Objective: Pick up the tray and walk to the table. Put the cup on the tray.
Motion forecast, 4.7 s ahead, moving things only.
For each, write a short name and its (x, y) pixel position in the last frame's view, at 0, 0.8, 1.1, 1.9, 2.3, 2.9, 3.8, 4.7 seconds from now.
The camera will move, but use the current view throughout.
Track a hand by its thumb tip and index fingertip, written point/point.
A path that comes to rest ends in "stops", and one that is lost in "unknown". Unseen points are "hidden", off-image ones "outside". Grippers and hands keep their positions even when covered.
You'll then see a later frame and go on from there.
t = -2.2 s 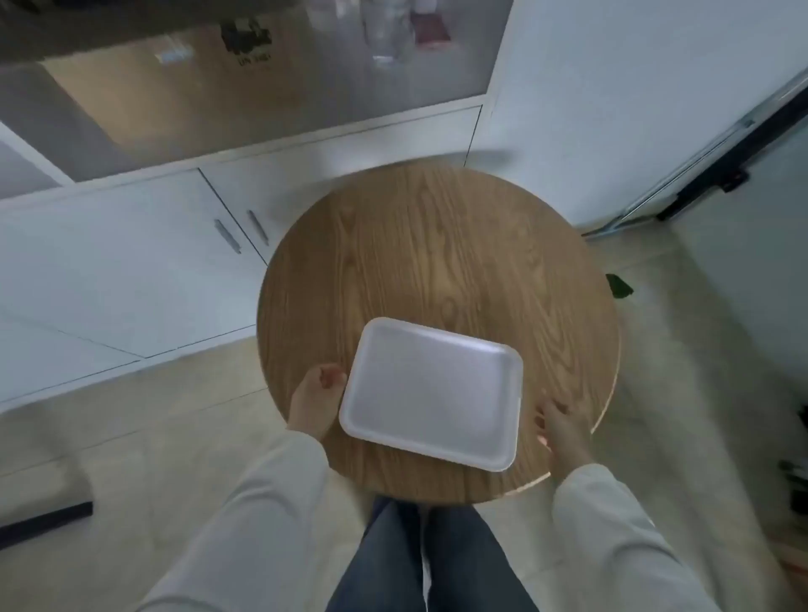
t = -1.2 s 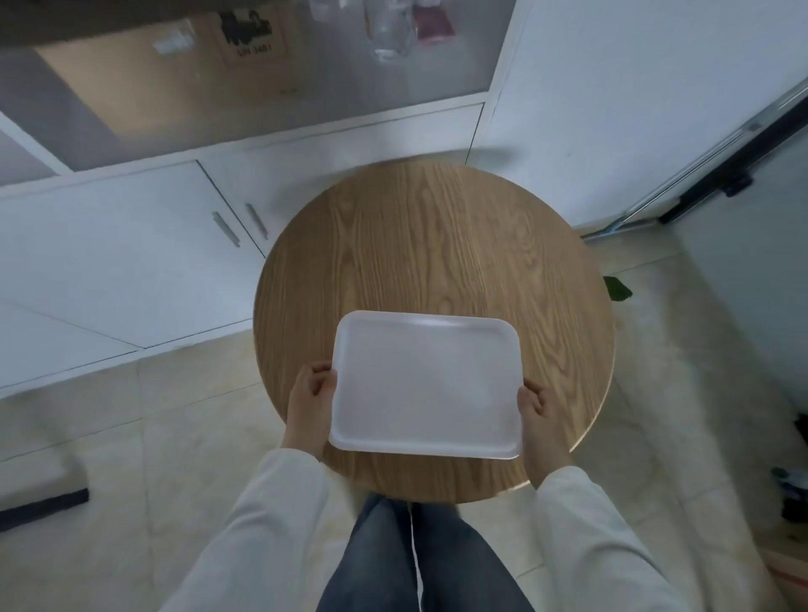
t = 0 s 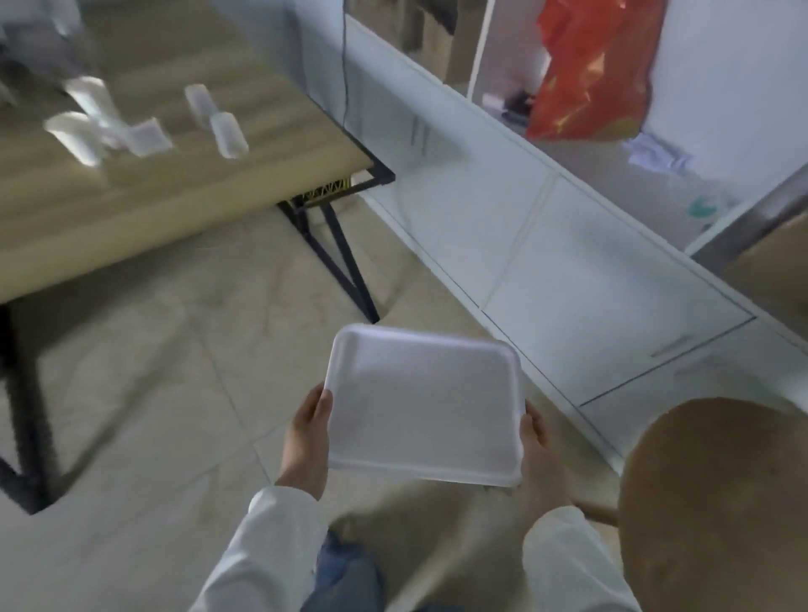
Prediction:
white foam tray: (424, 405) (206, 272) (167, 234) (11, 172) outside outside outside outside
white paper cup: (76, 139) (76, 139) (76, 139) (76, 139) (76, 139) (79, 135) outside outside
left hand: (327, 389)/(346, 383) (110, 296)/(126, 284) (69, 259)/(82, 248) outside outside outside outside outside
right hand: (525, 412)/(511, 397) (289, 245)/(280, 253) (244, 204)/(231, 206) (97, 144)/(98, 148) (57, 99)/(66, 95) (62, 140)/(65, 109) outside outside

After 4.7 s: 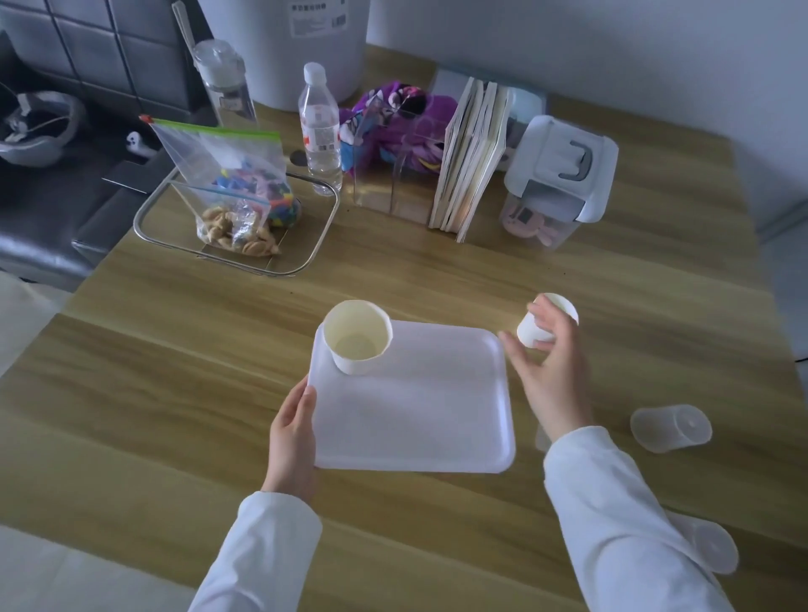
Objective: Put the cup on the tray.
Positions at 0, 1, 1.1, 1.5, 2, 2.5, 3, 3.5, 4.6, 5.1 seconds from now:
white foam tray: (412, 397) (322, 361) (324, 362) (329, 367) (362, 375) (410, 407) (420, 418) (429, 396) (443, 377) (439, 402)
white paper cup: (357, 337) (250, 314) (251, 315) (256, 318) (298, 324) (362, 342) (379, 348) (375, 335) (393, 322) (395, 347)
white paper cup: (545, 321) (545, 321) (545, 321) (545, 321) (545, 321) (545, 321) (545, 321) (545, 321) (560, 266) (419, 307)
clear plastic cup: (543, 438) (478, 358) (479, 359) (484, 353) (488, 321) (445, 360) (443, 365) (448, 345) (463, 331) (465, 346)
left hand: (311, 385)/(319, 370) (224, 367)/(230, 354) (225, 367)/(233, 354) (231, 371)/(239, 357) (266, 373)/(272, 358) (317, 391)/(326, 373) (331, 395)/(340, 379) (334, 379)/(345, 365) (355, 359)/(363, 345) (355, 372)/(367, 358)
right hand: (497, 334)/(533, 298) (468, 387)/(466, 339) (462, 393)/(469, 340) (461, 379)/(482, 341) (473, 340)/(503, 303) (420, 377)/(448, 300) (414, 378)/(456, 292) (533, 333)/(582, 283) (538, 282)/(596, 223) (399, 343)/(428, 237)

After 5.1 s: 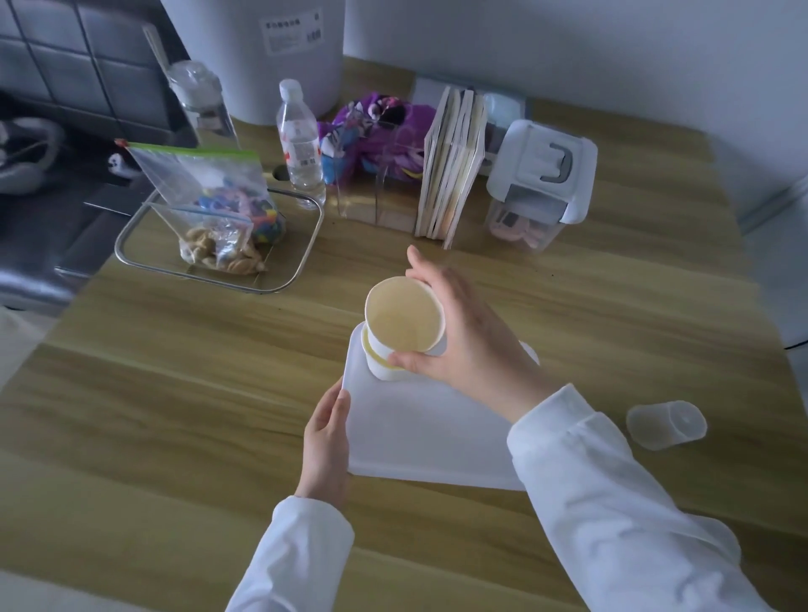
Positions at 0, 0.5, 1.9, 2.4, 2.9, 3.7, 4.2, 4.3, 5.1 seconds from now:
white foam tray: (432, 414) (431, 429) (467, 426) (489, 445) (486, 448) (498, 447) (527, 429) (531, 427) (550, 435)
white paper cup: (385, 360) (383, 368) (403, 374) (425, 383) (428, 384) (441, 385) (466, 374) (468, 374) (485, 377)
white paper cup: (404, 321) (385, 349) (398, 354) (423, 363) (428, 364) (441, 366) (460, 358) (462, 358) (479, 360)
clear plastic cup: (454, 356) (458, 374) (475, 368) (499, 386) (504, 396) (504, 396) (523, 381) (525, 379) (544, 383)
clear plastic cup: (576, 440) (576, 440) (685, 395) (572, 375) (526, 386) (505, 383) (514, 367) (514, 365) (536, 370)
clear plastic cup: (665, 424) (665, 424) (665, 424) (665, 424) (665, 424) (665, 424) (671, 425) (665, 424) (731, 393)
left hand: (345, 388)/(357, 373) (333, 402)/(343, 390) (370, 420)/(379, 406) (383, 427)/(388, 408) (382, 426)/(392, 406) (401, 424)/(410, 406) (446, 420)/(442, 399) (453, 420)/(447, 401) (464, 425)/(458, 404)
right hand: (385, 358)/(409, 250) (493, 368)/(531, 290) (671, 434)/(701, 370) (551, 408)/(573, 307) (502, 418)/(523, 326) (660, 427)/(709, 354) (670, 437)/(675, 386) (668, 436)/(668, 388) (767, 398)/(723, 394)

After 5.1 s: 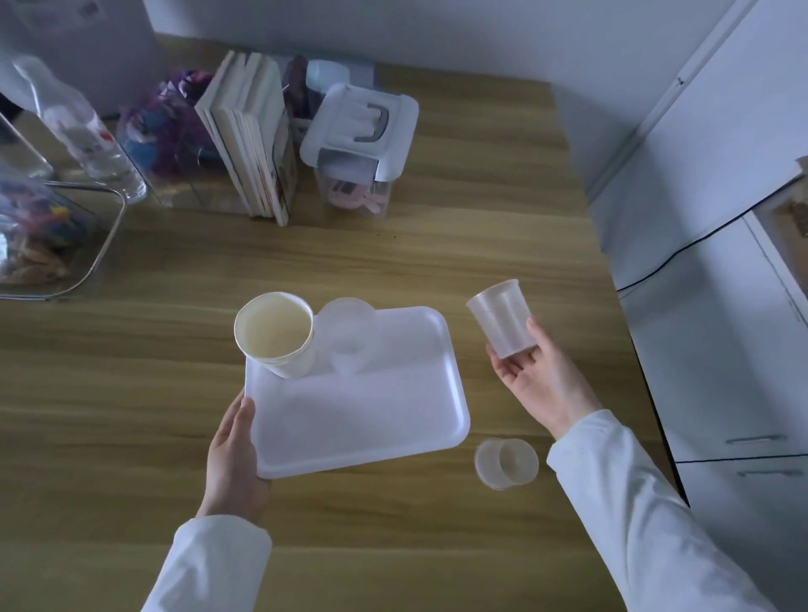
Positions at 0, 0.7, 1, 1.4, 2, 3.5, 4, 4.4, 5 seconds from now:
white foam tray: (357, 391) (337, 395) (341, 393) (347, 394) (345, 394) (362, 403) stops
white paper cup: (280, 346) (260, 349) (267, 346) (272, 345) (266, 346) (291, 351) (289, 353) stops
white paper cup: (275, 329) (255, 332) (264, 329) (270, 329) (262, 330) (289, 332) (287, 334) stops
clear plastic cup: (347, 342) (330, 345) (335, 342) (342, 343) (337, 344) (359, 351) stops
clear plastic cup: (347, 331) (329, 333) (336, 331) (342, 331) (338, 331) (360, 338) stops
clear plastic cup: (502, 318) (466, 310) (458, 320) (426, 326) (412, 333) (435, 346) (432, 347) (430, 362) (431, 355)
clear plastic cup: (506, 463) (506, 463) (506, 463) (506, 463) (506, 463) (516, 336) (494, 320) (443, 326) (434, 342)
left hand: (249, 397)/(257, 378) (227, 401)/(238, 380) (231, 396)/(240, 374) (236, 395)/(247, 373) (234, 396)/(247, 375) (253, 400)/(266, 379) (250, 402)/(262, 380) stops
right hand: (526, 316)/(505, 321) (489, 310)/(446, 315) (455, 328)/(429, 327) (412, 364)/(433, 322) (404, 375)/(429, 313) (538, 345)/(514, 339) (465, 344)/(490, 308) (416, 362)/(456, 313) (473, 387)/(470, 373)

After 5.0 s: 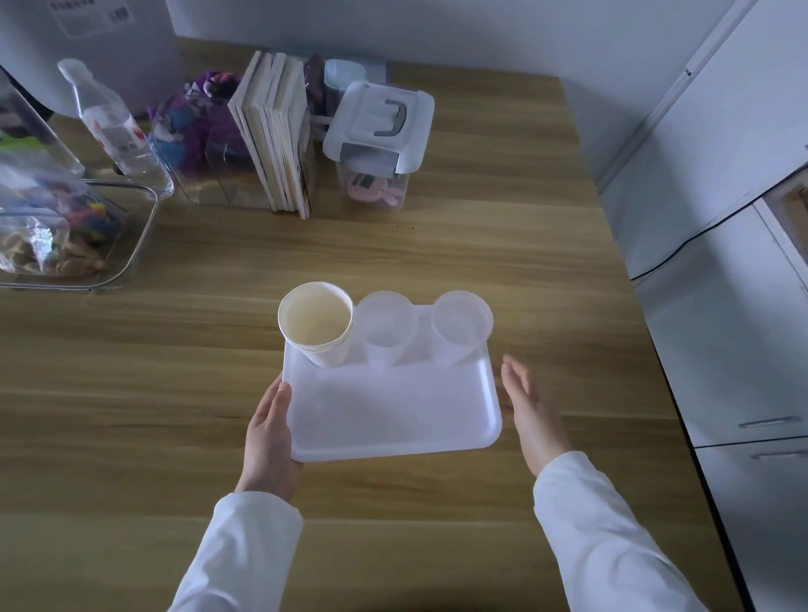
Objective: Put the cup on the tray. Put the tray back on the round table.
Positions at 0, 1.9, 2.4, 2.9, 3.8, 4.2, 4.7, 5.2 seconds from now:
white foam tray: (391, 382) outside hidden hidden hidden hidden hidden hidden
white paper cup: (318, 336) outside hidden hidden hidden hidden hidden hidden
white paper cup: (316, 318) outside hidden hidden hidden hidden hidden hidden
clear plastic cup: (384, 334) outside hidden hidden hidden hidden hidden hidden
clear plastic cup: (385, 323) outside hidden hidden hidden hidden hidden hidden
clear plastic cup: (457, 336) outside hidden hidden hidden hidden hidden hidden
left hand: (288, 381)/(298, 364) outside unknown

